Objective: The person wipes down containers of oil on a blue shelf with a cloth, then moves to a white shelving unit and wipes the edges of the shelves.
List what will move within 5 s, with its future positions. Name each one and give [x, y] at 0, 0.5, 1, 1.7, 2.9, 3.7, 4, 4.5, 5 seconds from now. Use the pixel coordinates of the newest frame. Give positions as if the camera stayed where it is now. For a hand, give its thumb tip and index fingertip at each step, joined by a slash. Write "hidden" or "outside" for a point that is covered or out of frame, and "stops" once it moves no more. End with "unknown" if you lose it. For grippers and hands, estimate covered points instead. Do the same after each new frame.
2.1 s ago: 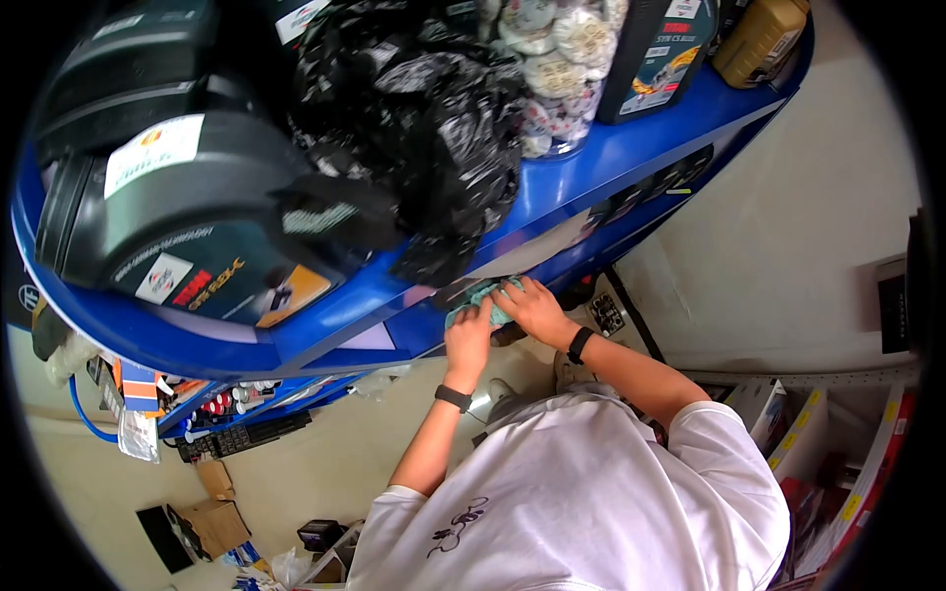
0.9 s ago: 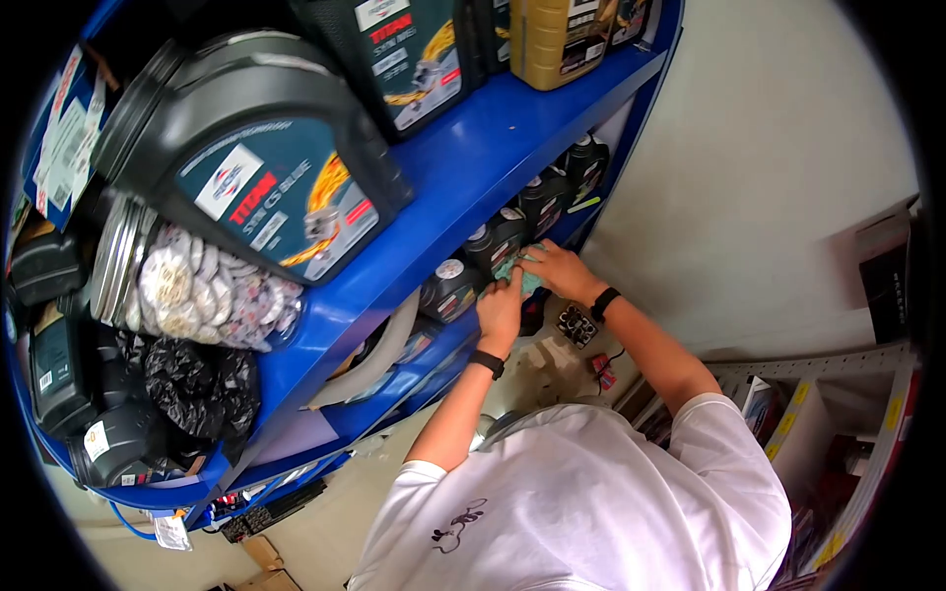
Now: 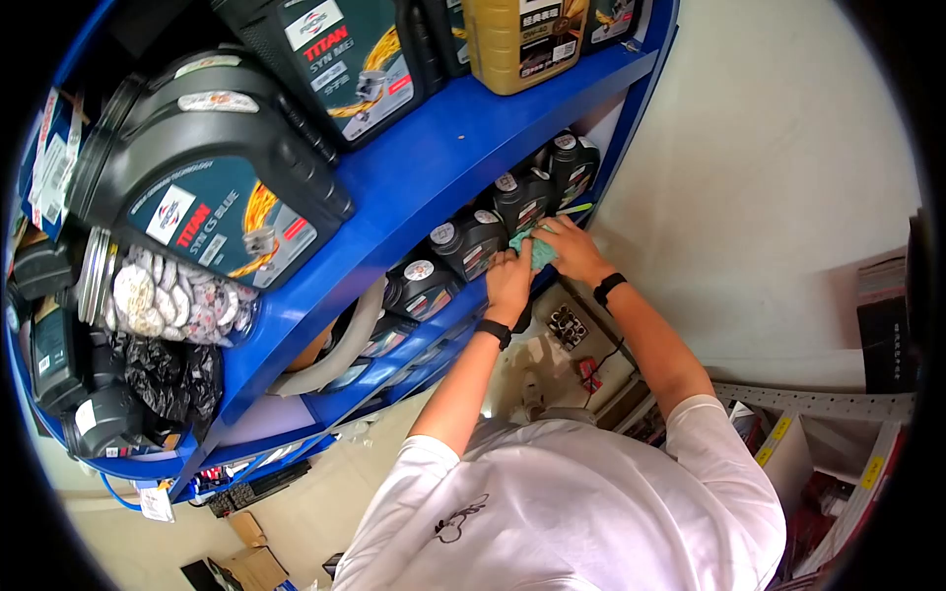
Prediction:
mint green cleaning cloth: [535, 250] [481, 296] [424, 343] [363, 391] [340, 401] [364, 385] [369, 378] [393, 360] [406, 349]
left hand: [534, 265]/[523, 238] [482, 310]/[471, 283] [427, 354]/[412, 332] [371, 402]/[352, 383] [349, 411]/[332, 390] [373, 392]/[353, 370] [378, 390]/[359, 367] [390, 374]/[386, 352] [412, 364]/[400, 343]
right hand: [557, 251]/[533, 231] [505, 299]/[479, 278] [446, 347]/[418, 330] [384, 393]/[356, 381] [365, 407]/[336, 390] [392, 385]/[358, 362] [399, 385]/[367, 357] [422, 370]/[395, 340] [434, 351]/[409, 323]

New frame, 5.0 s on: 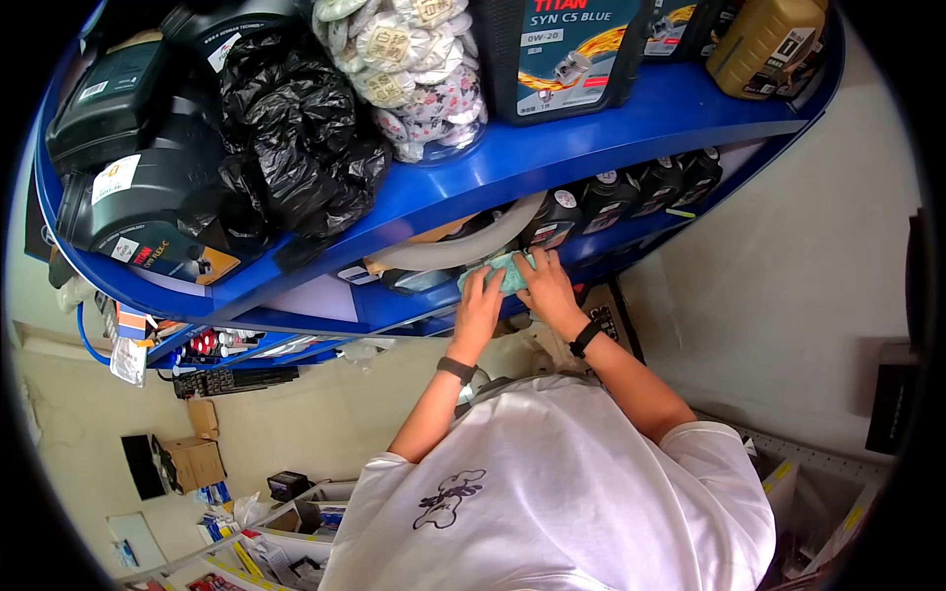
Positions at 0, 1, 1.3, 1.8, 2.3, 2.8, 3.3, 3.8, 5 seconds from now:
mint green cleaning cloth: [503, 275] [548, 252] [547, 257] [563, 252] [554, 254] [557, 256] [561, 260] [593, 242] [626, 224]
left hand: [501, 293]/[501, 266] [531, 267]/[545, 241] [530, 274]/[540, 249] [549, 278]/[561, 252] [544, 275]/[553, 252] [542, 285]/[549, 256] [541, 292]/[543, 257] [595, 272]/[592, 245] [618, 251]/[624, 215]
right hand: [526, 287]/[518, 250] [571, 276]/[571, 236] [569, 278]/[563, 242] [588, 270]/[585, 234] [575, 264]/[572, 235] [583, 271]/[575, 236] [593, 276]/[581, 244] [597, 279]/[611, 239] [632, 247]/[641, 212]

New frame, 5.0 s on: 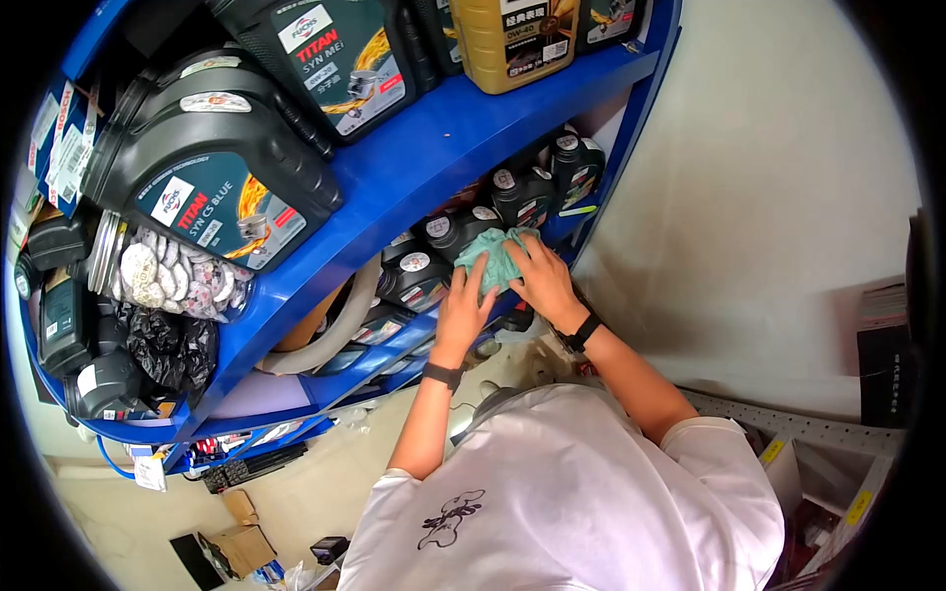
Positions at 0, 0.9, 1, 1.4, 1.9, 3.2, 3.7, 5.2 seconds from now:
mint green cleaning cloth: [495, 257] [522, 228] [523, 224] [530, 230] [542, 220] [544, 212] [545, 229] [427, 326]
left hand: [496, 286]/[485, 251] [515, 251]/[524, 217] [513, 245]/[523, 212] [523, 252]/[529, 218] [535, 249]/[531, 217] [549, 238]/[538, 210] [553, 254]/[542, 221] [426, 350]/[416, 321]
right hand: [515, 275]/[507, 239] [540, 255]/[540, 217] [539, 252]/[540, 213] [545, 253]/[542, 217] [559, 242]/[553, 207] [565, 217]/[554, 194] [572, 240]/[559, 213] [450, 327]/[421, 315]

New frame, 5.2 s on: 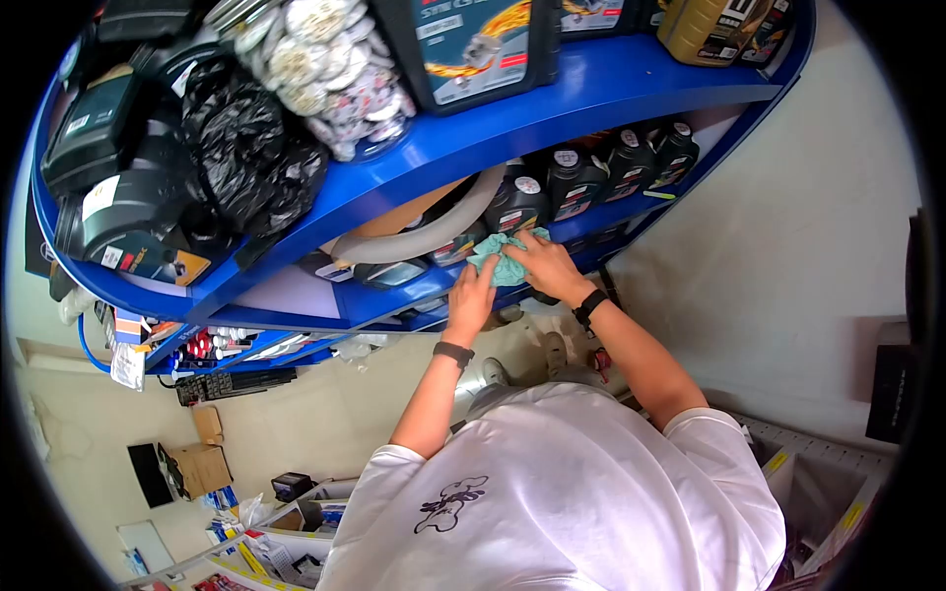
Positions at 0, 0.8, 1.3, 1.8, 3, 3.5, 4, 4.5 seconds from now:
mint green cleaning cloth: [504, 259] [416, 293] [410, 296] [517, 281] [727, 334] [758, 405] [779, 463] [779, 475]
left hand: [492, 285]/[494, 251] [411, 319]/[404, 289] [404, 318]/[397, 291] [494, 301]/[506, 271] [697, 333]/[734, 321] [738, 386]/[769, 393] [774, 432]/[794, 460] [773, 445]/[786, 478]
right hand: [527, 266]/[505, 245] [438, 299]/[415, 283] [436, 301]/[411, 289] [539, 301]/[526, 278] [720, 362]/[738, 341] [744, 427]/[766, 414] [755, 474]/[783, 470] [750, 484]/[780, 489]

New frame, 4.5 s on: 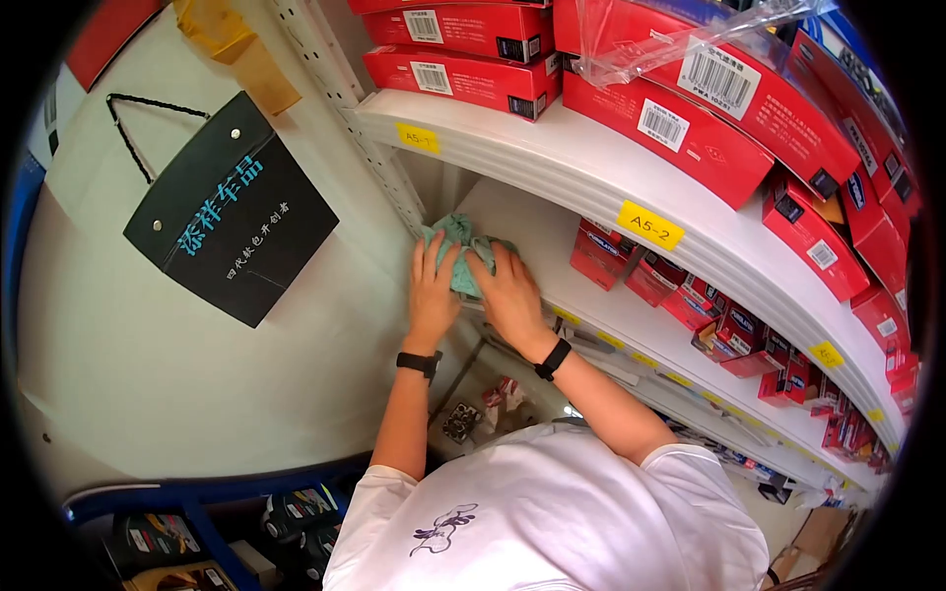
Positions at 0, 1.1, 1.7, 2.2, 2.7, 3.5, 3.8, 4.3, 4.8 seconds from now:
mint green cleaning cloth: [461, 254] [546, 302] [617, 343] [679, 380] [725, 405] [731, 410] [709, 397] [654, 369] [592, 333]
left hand: [441, 282]/[459, 241] [508, 302]/[531, 279] [580, 338]/[609, 320] [646, 369]/[676, 360] [694, 396]/[725, 390] [695, 404]/[732, 394] [674, 394]/[707, 380] [621, 364]/[653, 347] [558, 331]/[586, 314]
right hand: [491, 286]/[472, 248] [568, 323]/[554, 295] [637, 361]/[630, 339] [693, 400]/[698, 376] [730, 424]/[742, 403] [736, 426]/[752, 404] [719, 414]/[732, 393] [671, 389]/[679, 364] [611, 354]/[612, 328]

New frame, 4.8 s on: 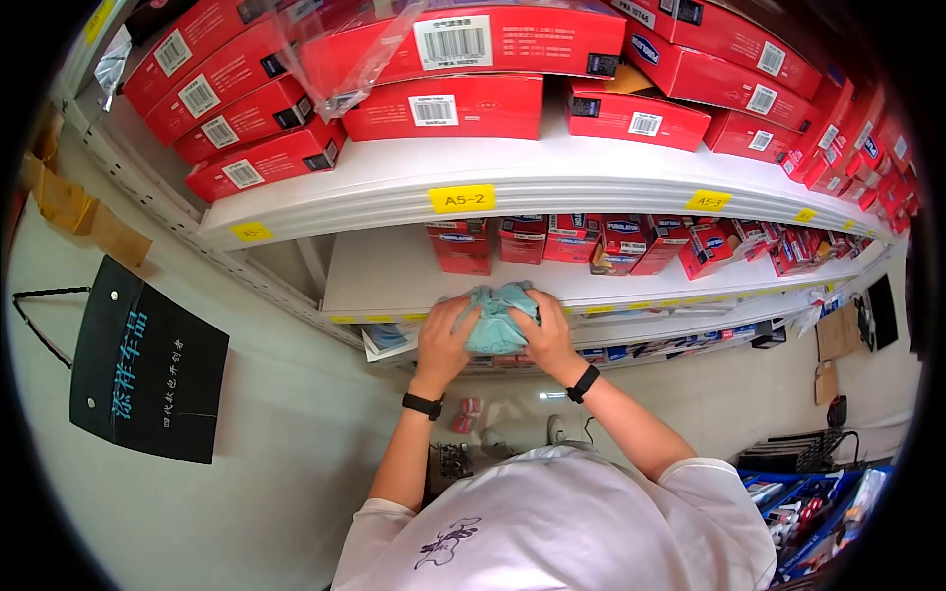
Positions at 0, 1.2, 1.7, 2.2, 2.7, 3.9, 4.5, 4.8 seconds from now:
mint green cleaning cloth: [497, 318] [411, 320] [525, 317] [630, 311] [672, 308] [649, 309] [555, 317] [547, 317]
left hand: [467, 333]/[479, 304] [398, 329]/[393, 309] [503, 326]/[508, 306] [601, 320]/[618, 301] [640, 319]/[662, 298] [615, 327]/[639, 300] [520, 333]/[535, 306] [520, 328]/[528, 306]
right hand: [526, 325]/[510, 304] [436, 329]/[420, 314] [546, 324]/[541, 309] [643, 315]/[646, 303] [687, 309]/[691, 298] [663, 312]/[667, 288] [577, 320]/[571, 300] [572, 321]/[566, 301]

